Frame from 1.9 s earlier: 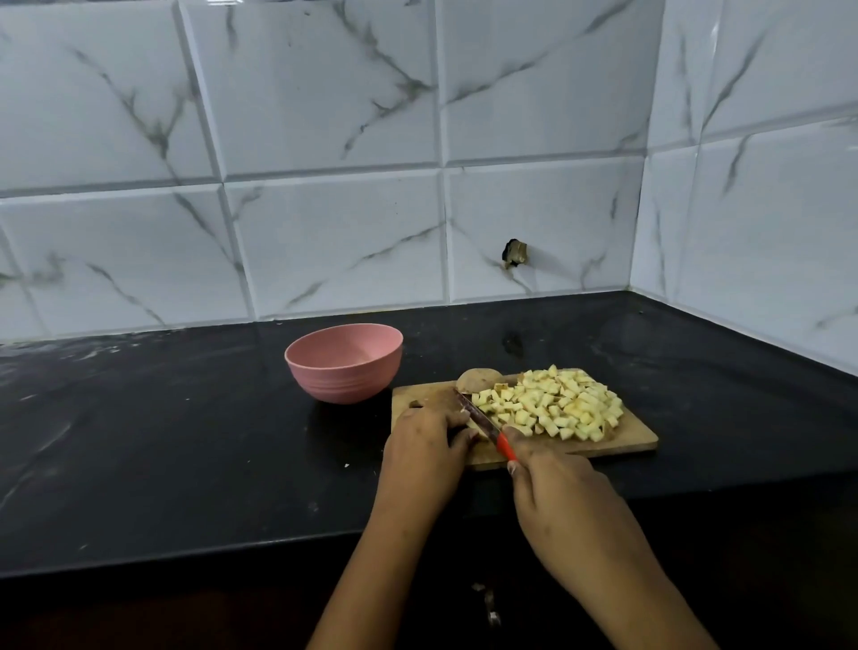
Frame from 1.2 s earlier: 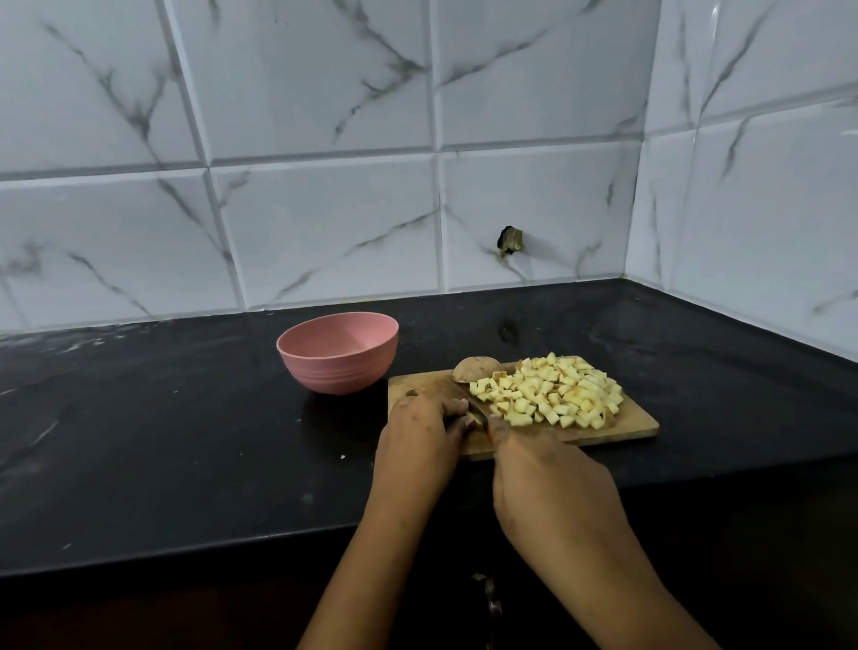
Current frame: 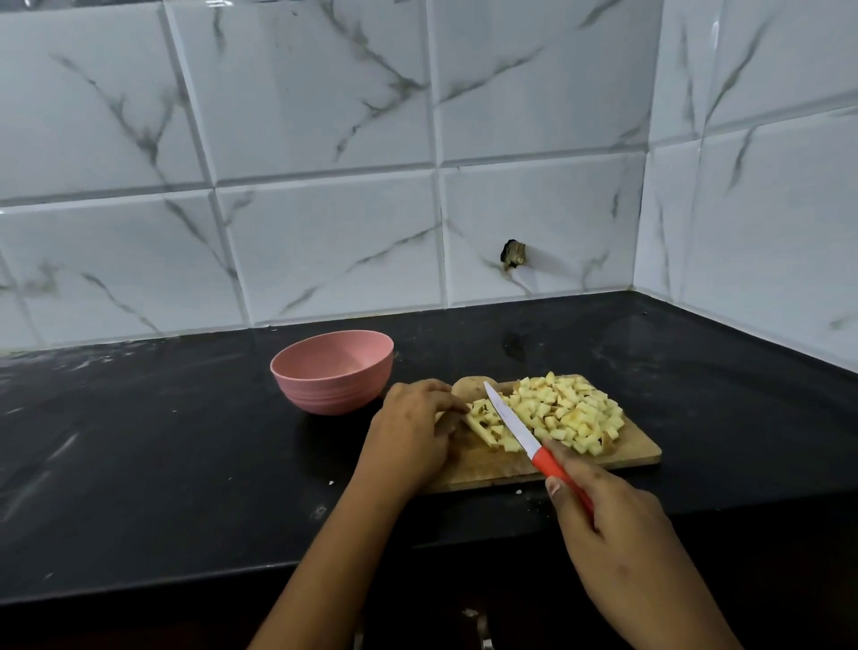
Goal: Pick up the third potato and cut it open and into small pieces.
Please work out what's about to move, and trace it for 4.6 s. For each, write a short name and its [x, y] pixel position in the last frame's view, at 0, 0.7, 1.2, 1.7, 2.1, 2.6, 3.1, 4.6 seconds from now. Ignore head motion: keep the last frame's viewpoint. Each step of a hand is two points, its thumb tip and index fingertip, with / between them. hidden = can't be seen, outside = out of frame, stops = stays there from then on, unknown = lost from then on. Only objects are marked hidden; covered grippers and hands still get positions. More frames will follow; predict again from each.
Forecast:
red-handled knife: [527, 440] [523, 447] [518, 459] [501, 467] [495, 442] [477, 451] [458, 456] [558, 422]
long potato strip: [480, 430] [480, 430] [468, 451] [464, 453] [461, 447] [450, 455] [445, 456] hidden
left hand: [457, 411]/[469, 398] [463, 439]/[451, 420] [472, 447]/[448, 458] [467, 447]/[463, 450] [461, 438]/[455, 437] [455, 444]/[449, 442] [443, 456]/[438, 447] [465, 420]/[460, 418]
right hand: [548, 466]/[541, 409] [555, 470]/[542, 413] [542, 474]/[533, 414] [533, 482]/[504, 414] [531, 461]/[504, 393] [510, 470]/[481, 400] [509, 503]/[467, 417] [579, 431]/[558, 386]

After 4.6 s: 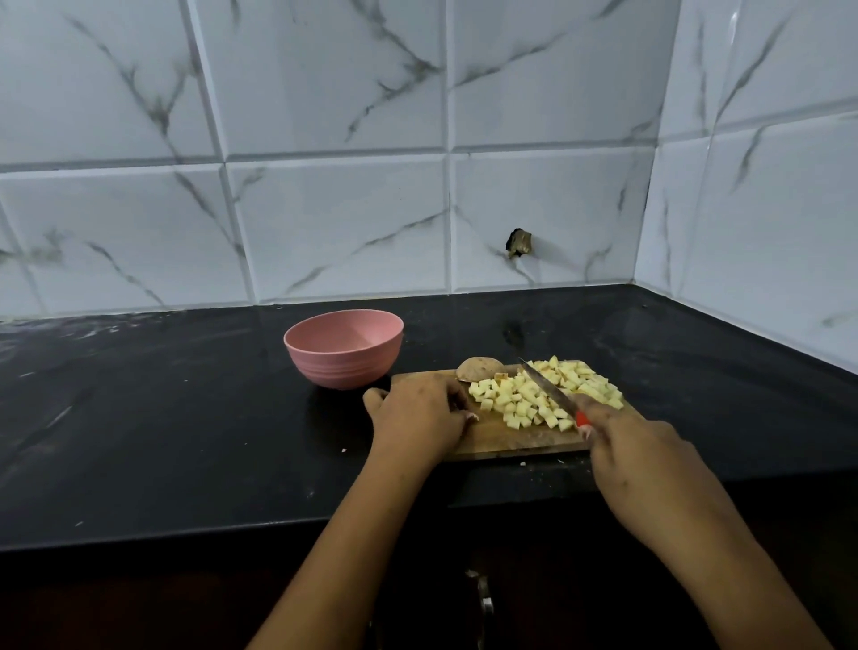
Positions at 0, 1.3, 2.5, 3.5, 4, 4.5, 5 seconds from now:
red-handled knife: [563, 401] [534, 420] [560, 397] [495, 425] [491, 431] [500, 428] [488, 439]
tapered potato strip: hidden hidden [487, 415] [474, 416] [467, 419] [464, 420] [459, 422]
left hand: [473, 398]/[467, 396] [461, 388]/[487, 368] [476, 416]/[486, 394] [469, 409]/[472, 401] [459, 410]/[463, 407] [459, 409]/[456, 409] [452, 408]/[455, 413]
right hand: [583, 409]/[564, 367] [567, 426]/[547, 374] [575, 411]/[561, 367] [523, 451]/[499, 381] [517, 448]/[494, 382] [524, 431]/[494, 388] [502, 443]/[478, 406]

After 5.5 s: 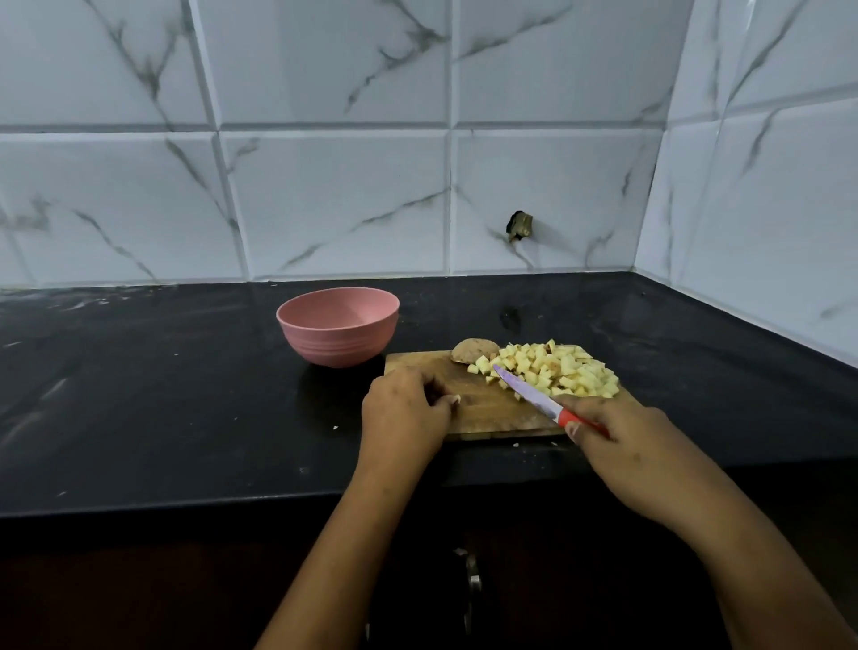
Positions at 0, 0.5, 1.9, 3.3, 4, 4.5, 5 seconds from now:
red-handled knife: [546, 403] [555, 391] [502, 371] [476, 379] [489, 385] [467, 369] [485, 395]
unpeeled potato half: [475, 350] [486, 350] [440, 373] [460, 382] stops
left hand: [452, 387]/[445, 387] [490, 368]/[493, 362] [456, 379]/[443, 347] [466, 388]/[458, 346] [467, 389]/[463, 351] [462, 387]/[463, 353] [467, 391]/[457, 363]
right hand: [561, 409]/[543, 379] [568, 399]/[556, 350] [528, 374]/[497, 346] [497, 421]/[485, 357] [515, 404]/[499, 352] [493, 403]/[477, 370] [507, 423]/[485, 387]

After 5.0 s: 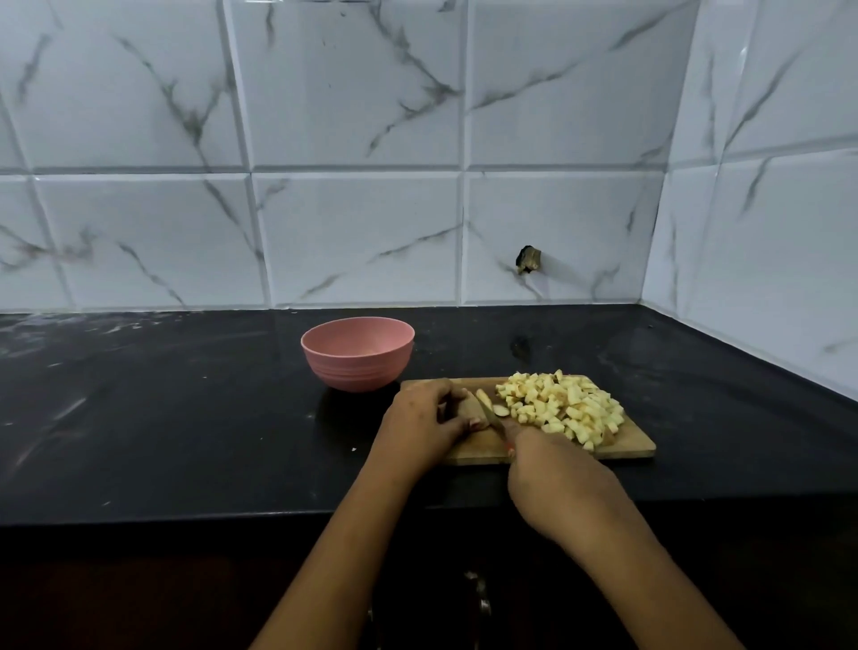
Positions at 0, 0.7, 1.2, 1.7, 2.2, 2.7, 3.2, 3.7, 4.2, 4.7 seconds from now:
red-handled knife: [495, 422] [487, 412] [481, 412] [497, 413] [475, 406] [483, 415] [490, 424] [482, 412] [468, 403] [455, 395]
left hand: [477, 418]/[469, 391] [470, 415]/[469, 389] [470, 412]/[466, 386] [470, 413]/[463, 398] [466, 415]/[463, 393] [460, 411]/[464, 394] stops
right hand: [516, 449]/[495, 414] [502, 428]/[489, 381] [498, 455]/[483, 417] [514, 423]/[494, 403] [496, 425]/[480, 381] [484, 436]/[469, 409] [503, 427]/[483, 409] [498, 425]/[506, 457] [486, 448]/[483, 434] [487, 447]/[480, 430]

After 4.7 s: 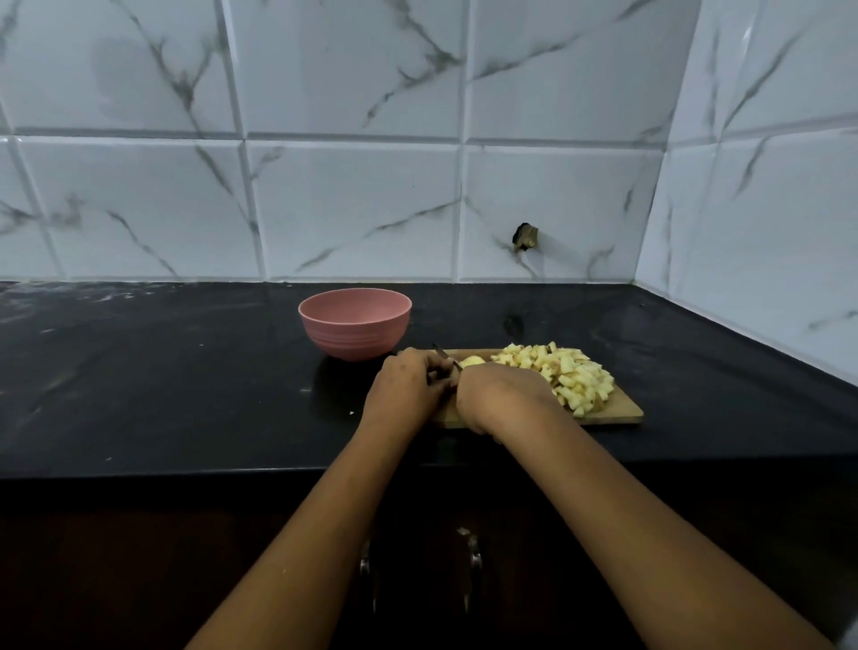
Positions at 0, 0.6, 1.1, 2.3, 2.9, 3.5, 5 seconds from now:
red-handled knife: [452, 362] [484, 383] [475, 377] [443, 361] [479, 391] [472, 381] [449, 373]
right hand: [482, 411]/[475, 396] [497, 402]/[503, 429] [488, 399]/[493, 415] [467, 421]/[464, 405] [496, 408]/[501, 434] [487, 404]/[492, 424] [479, 423]/[480, 410]

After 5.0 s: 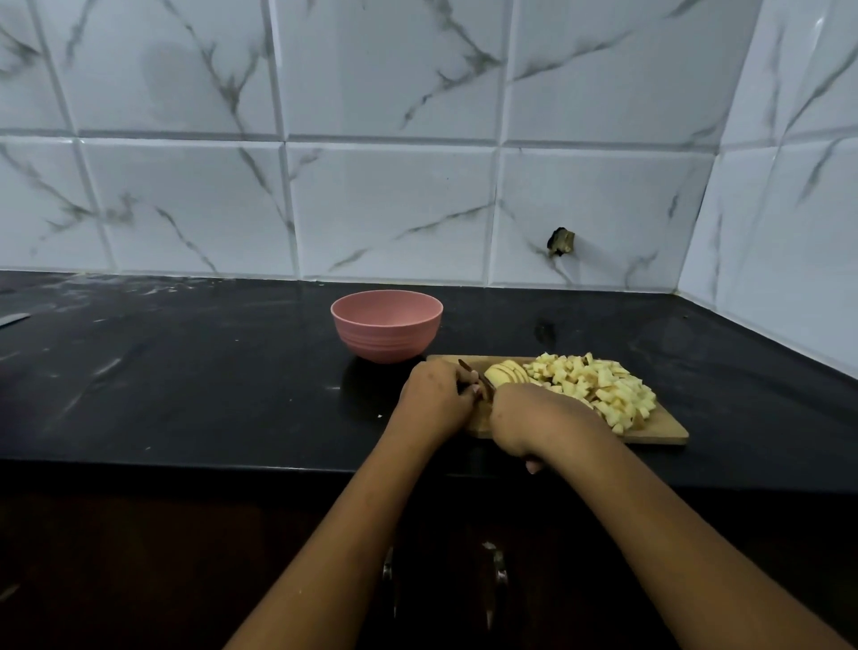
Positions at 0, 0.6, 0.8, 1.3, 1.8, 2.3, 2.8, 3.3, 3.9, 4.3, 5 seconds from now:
red-handled knife: [480, 381] [519, 405] [546, 386] [564, 365] [564, 363] [579, 359] stops
unpeeled potato half: [499, 377] [502, 380] [503, 382] [506, 379] [509, 381] [505, 385] [468, 363] [467, 357] [483, 364] [523, 373] [504, 396]
left hand: [475, 381]/[479, 373] [470, 382]/[470, 372] [481, 385]/[481, 367] [480, 370]/[483, 358] [469, 374]/[516, 353] [495, 383]/[513, 359] [446, 363]/[458, 349] [446, 348]/[445, 343] [482, 356]/[489, 329] [523, 370]/[529, 355] [506, 378]/[499, 368]
right hand: [509, 435]/[511, 421] [538, 420]/[543, 447] [552, 398]/[559, 428] [566, 383]/[562, 414] [562, 379]/[561, 409] [577, 384]/[568, 408] stops

